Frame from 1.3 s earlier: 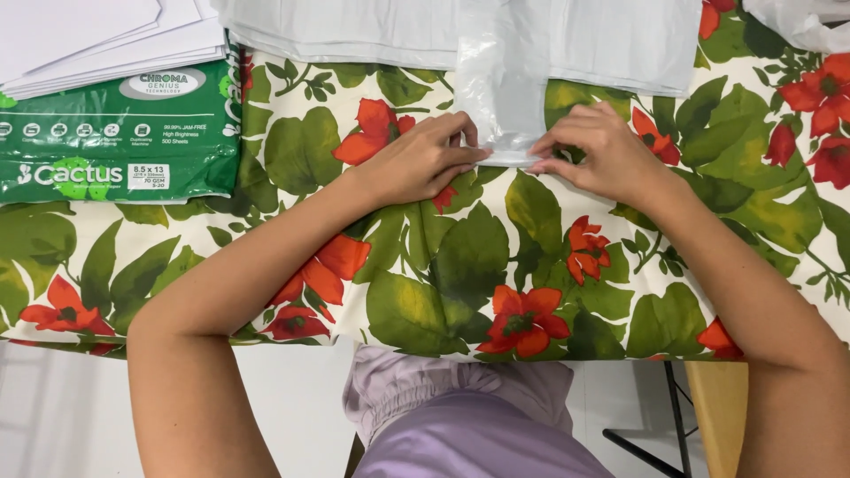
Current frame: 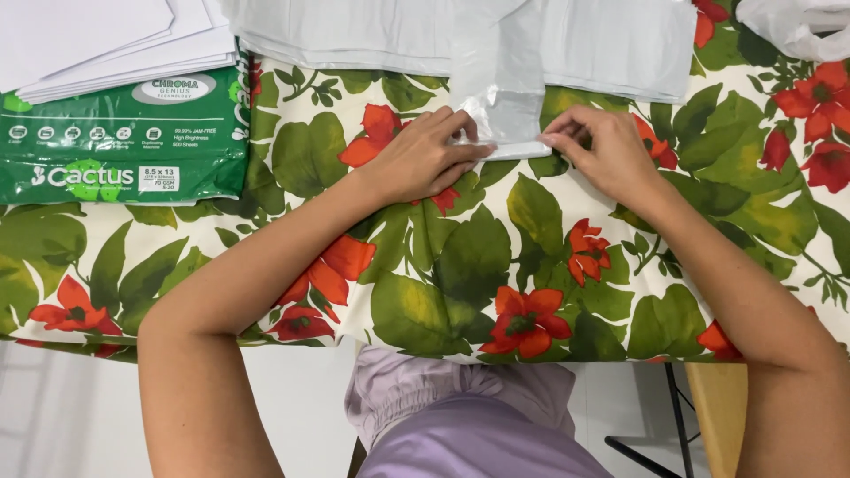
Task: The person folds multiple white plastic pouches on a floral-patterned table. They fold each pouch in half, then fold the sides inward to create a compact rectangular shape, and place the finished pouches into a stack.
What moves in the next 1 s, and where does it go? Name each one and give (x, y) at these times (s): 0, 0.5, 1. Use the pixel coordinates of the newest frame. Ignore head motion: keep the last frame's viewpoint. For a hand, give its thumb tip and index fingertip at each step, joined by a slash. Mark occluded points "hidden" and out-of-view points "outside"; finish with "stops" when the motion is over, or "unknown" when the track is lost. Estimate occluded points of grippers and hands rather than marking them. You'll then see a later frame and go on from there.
right hand: (547, 143)/(544, 136) (556, 165)/(541, 128) (537, 158)/(536, 150)

